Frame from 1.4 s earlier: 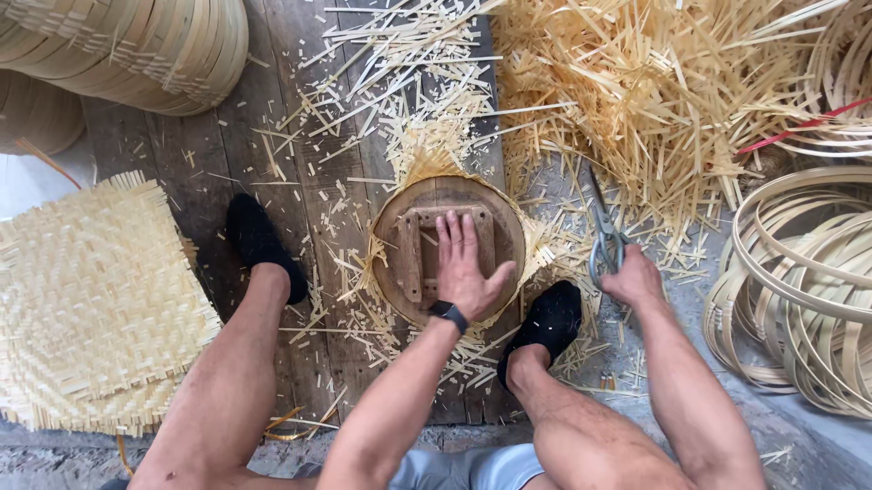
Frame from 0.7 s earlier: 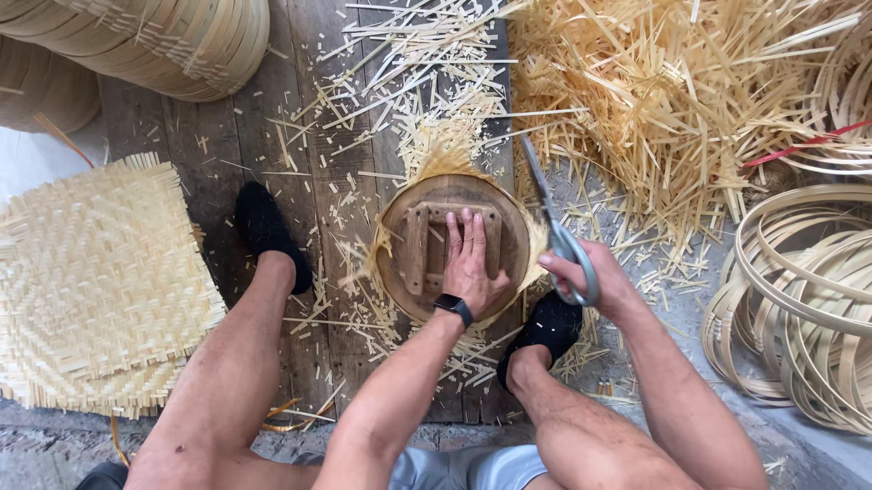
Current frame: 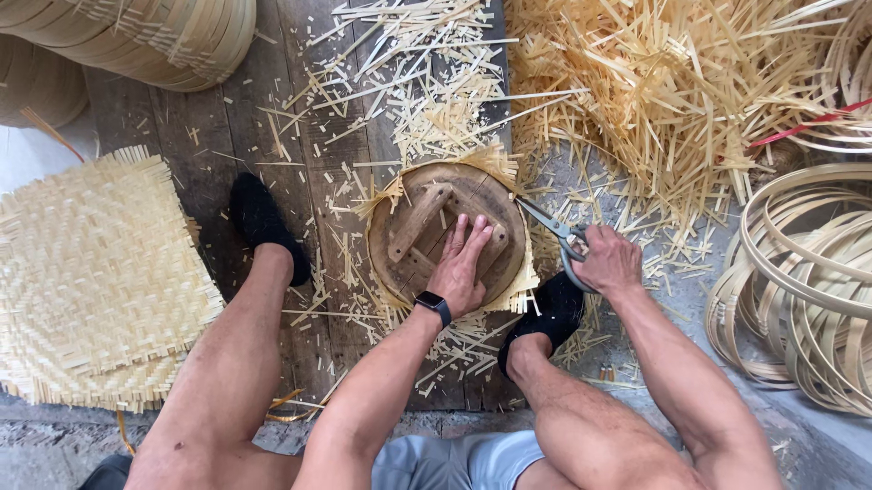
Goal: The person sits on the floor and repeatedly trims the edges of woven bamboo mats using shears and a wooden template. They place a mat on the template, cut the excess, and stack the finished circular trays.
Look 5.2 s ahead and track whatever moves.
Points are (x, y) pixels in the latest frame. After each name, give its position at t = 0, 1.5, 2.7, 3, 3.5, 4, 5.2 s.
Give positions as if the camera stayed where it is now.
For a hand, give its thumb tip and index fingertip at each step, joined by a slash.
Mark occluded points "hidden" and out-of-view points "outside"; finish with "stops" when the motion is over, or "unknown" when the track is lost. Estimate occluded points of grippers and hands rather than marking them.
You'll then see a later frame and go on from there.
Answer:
metal shears: (561, 234) (528, 203) (555, 219) (525, 200) (532, 205) (541, 209) (531, 203)
left hand: (470, 281)/(488, 229) (497, 290)/(466, 227) (481, 276)/(447, 217) (491, 261)/(450, 209) (479, 285)/(469, 221) (456, 297)/(477, 237) (486, 290)/(467, 228)
right hand: (565, 243)/(585, 240) (546, 228)/(565, 201) (565, 226)/(583, 219) (553, 216)/(560, 202) (557, 216)/(568, 206) (557, 216)/(572, 211) (535, 224)/(568, 196)

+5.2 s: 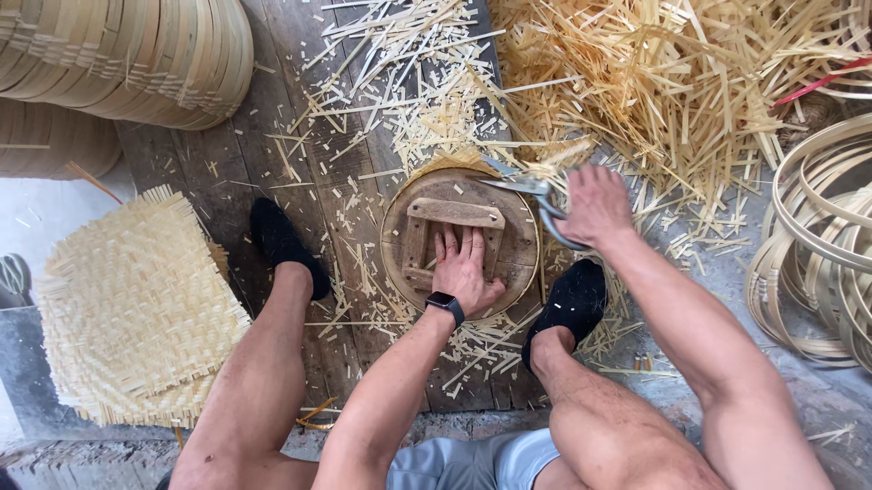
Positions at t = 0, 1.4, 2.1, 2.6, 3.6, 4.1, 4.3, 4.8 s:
metal shears: (540, 191) (550, 194) (649, 187) stops
round wooden template: (459, 242) (461, 241) (468, 245) (467, 249) (470, 239) (475, 215) (474, 214) (462, 196)
round woven bamboo tray: (459, 242) (461, 241) (470, 244) (469, 248) (469, 240) (474, 216) (473, 215) (419, 196)
left hand: (501, 285)/(474, 224) (510, 274)/(475, 217) (493, 172)/(485, 165) (502, 177)/(487, 171) (397, 257)/(400, 261) (460, 291)/(450, 286) (463, 288)/(456, 286) (435, 269)/(408, 255)
right hand: (547, 211)/(577, 178) (558, 213)/(592, 173) (608, 235)/(639, 210) (539, 237)/(544, 239) (542, 251)/(544, 243) (544, 235)/(548, 232) (545, 237)/(550, 237) (459, 215)/(455, 194)

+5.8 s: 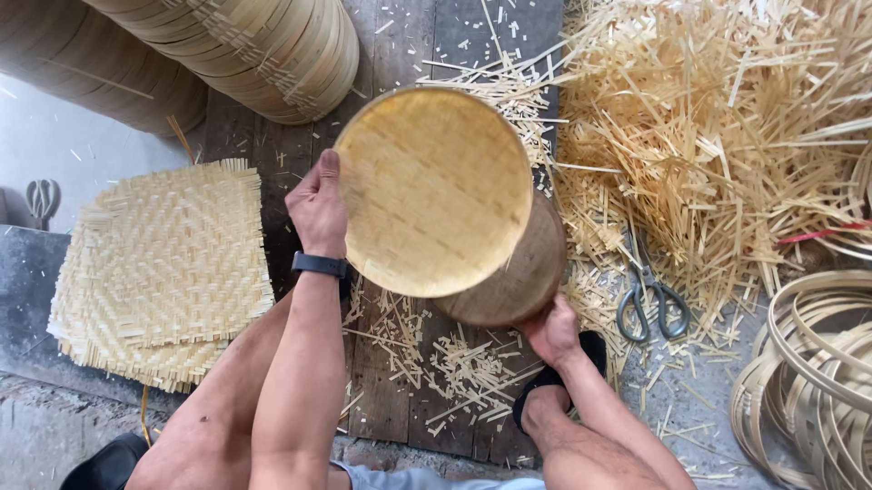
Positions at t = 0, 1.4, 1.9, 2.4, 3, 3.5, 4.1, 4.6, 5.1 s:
round wooden template: (507, 265) (460, 231) (460, 231) (460, 231) (460, 231) (460, 231) (460, 231) (460, 231) hidden
square woven bamboo mat: (166, 255) (166, 255) (166, 255) (166, 255) (151, 257) (481, 239) (494, 234) (531, 250) (495, 231)
right hand: (563, 284)/(531, 272) (556, 325)/(554, 321) (556, 324)/(555, 322) (561, 327)/(559, 325) (562, 323)/(562, 320) (588, 273)/(570, 268) (527, 274)/(556, 242) (485, 285)/(489, 248) (492, 289)/(500, 248)

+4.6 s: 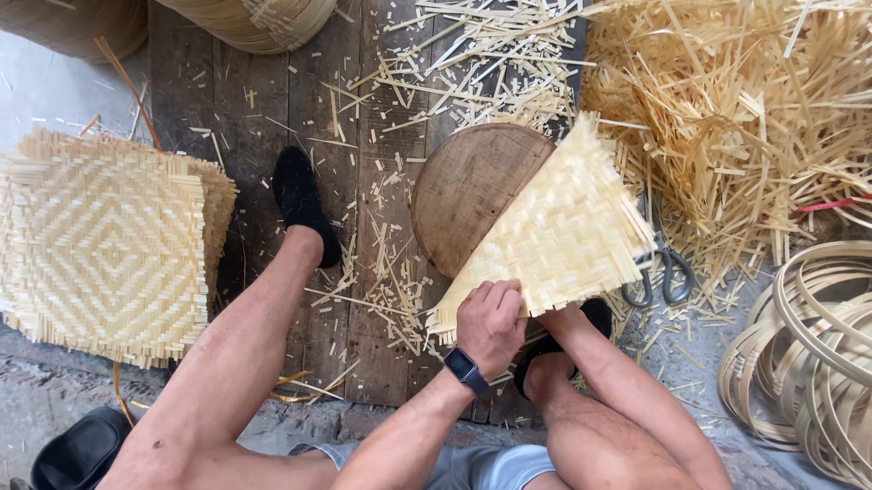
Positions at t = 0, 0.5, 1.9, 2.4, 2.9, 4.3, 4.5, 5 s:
square woven bamboo mat: (552, 238) (502, 210) (501, 181) stops
bamboo hoop: hidden hidden outside outside outside (546, 186) (518, 168) (494, 178)
bamboo hoop: hidden hidden outside outside (749, 281) (701, 314) stops
left hand: (510, 293)/(509, 300) (421, 220)/(410, 209) (421, 182)/(373, 157) (539, 221)/(505, 168) (650, 289)/(677, 250) (398, 165)/(415, 187) (388, 173)/(403, 161) (415, 190)/(409, 175)
right hand: (492, 269)/(498, 230) (501, 274)/(512, 230) outside outside outside (708, 209)/(712, 169) (630, 189)/(649, 159) (573, 194)/(582, 174)

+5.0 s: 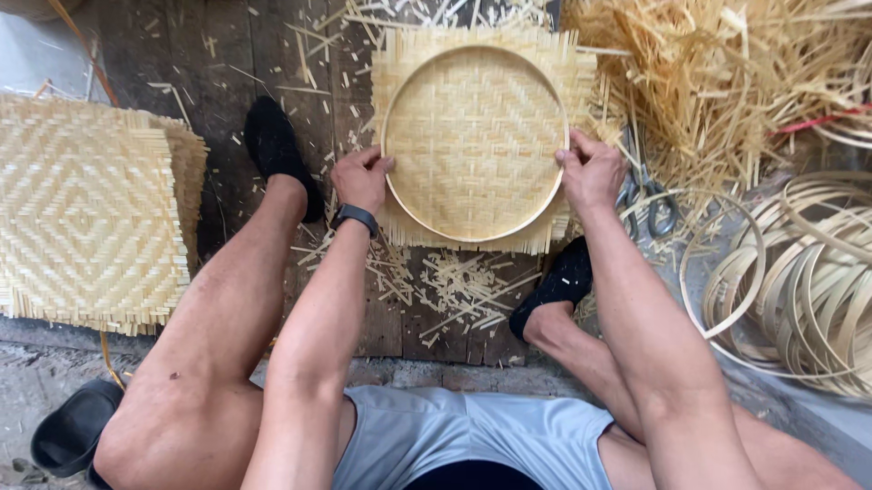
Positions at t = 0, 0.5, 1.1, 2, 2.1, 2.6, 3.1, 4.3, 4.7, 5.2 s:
square woven bamboo mat: (480, 139) (480, 139) (480, 139) (480, 139) (480, 139) (480, 139) (491, 151) (475, 163) (475, 163) (456, 176)
bamboo hoop: (474, 143) (480, 152) (476, 155) (475, 141) (486, 128) (495, 127) (496, 135) (475, 163) (475, 163) (456, 176)
left hand: (389, 162)/(381, 146) (396, 168)/(390, 155) (396, 175)/(387, 159) (391, 142)/(373, 114) (424, 83)/(411, 46) (483, 41)/(483, 40) (488, 47)/(473, 67) (361, 94)/(367, 92) (356, 141)/(368, 161) (367, 131)/(371, 145)
right hand: (560, 156)/(569, 132) (565, 151)/(570, 143) (563, 154)/(566, 150) (502, 169)/(528, 124) (453, 215)/(465, 155) (459, 160)/(464, 123) (531, 40)/(534, 58) (614, 102)/(613, 115) (711, 185)/(719, 184) (519, 194)/(527, 190)

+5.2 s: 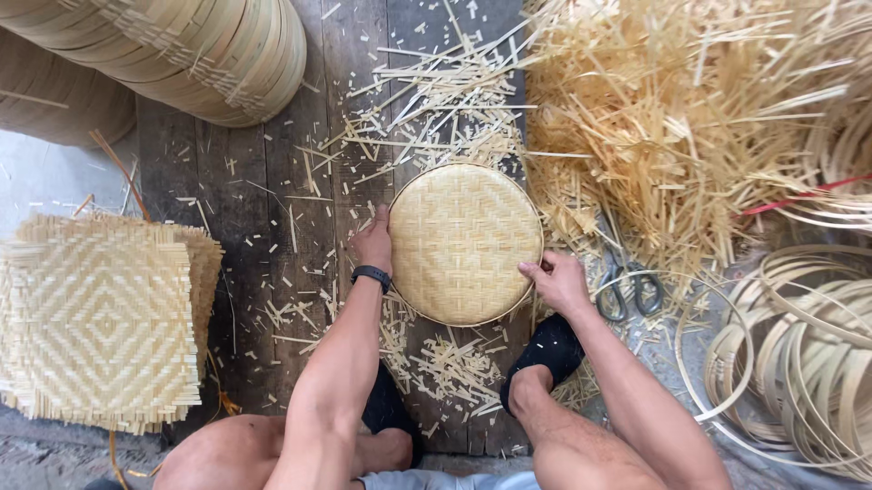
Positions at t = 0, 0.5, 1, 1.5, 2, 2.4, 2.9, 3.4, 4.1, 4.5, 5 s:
metal shears: (624, 275) (624, 275) (624, 275) (624, 275) (624, 275) (624, 275) (616, 278) (595, 317) (547, 245) (554, 242) (550, 237)
round wooden template: hidden (481, 218) (478, 252) (485, 255) (489, 262) (490, 261) (473, 261) (464, 251) (473, 259) (471, 259) (464, 257)
square woven bamboo mat: (463, 245) (476, 261) (478, 253) (485, 255) (488, 262) (489, 261) (473, 261) (464, 252) (473, 259) (471, 259) (464, 257)
bamboo hoop: (463, 245) (477, 242) (478, 253) (485, 255) (488, 262) (489, 261) (473, 261) (464, 252) (473, 259) (471, 259) (464, 257)
bamboo hoop: (674, 347) (674, 347) (674, 347) (674, 347) (695, 376) outside (773, 370) stops
left hand: (383, 203)/(386, 214) (335, 182)/(377, 182) (433, 234)/(400, 212) (452, 268)/(435, 220) (457, 264)/(445, 222) (460, 262)/(447, 218) (524, 288)/(485, 231) (485, 293)/(495, 237) (477, 312)/(507, 261) (462, 311)/(505, 268) (509, 292)/(471, 244)
right hand: (522, 264)/(530, 261) (608, 220)/(585, 201) (525, 254)/(549, 226) (497, 270)/(526, 222) (622, 317)/(621, 314) outside (613, 308)/(639, 297) (589, 338)/(611, 333) (557, 266)/(584, 258) (562, 256)/(586, 251) (553, 250)/(584, 235)

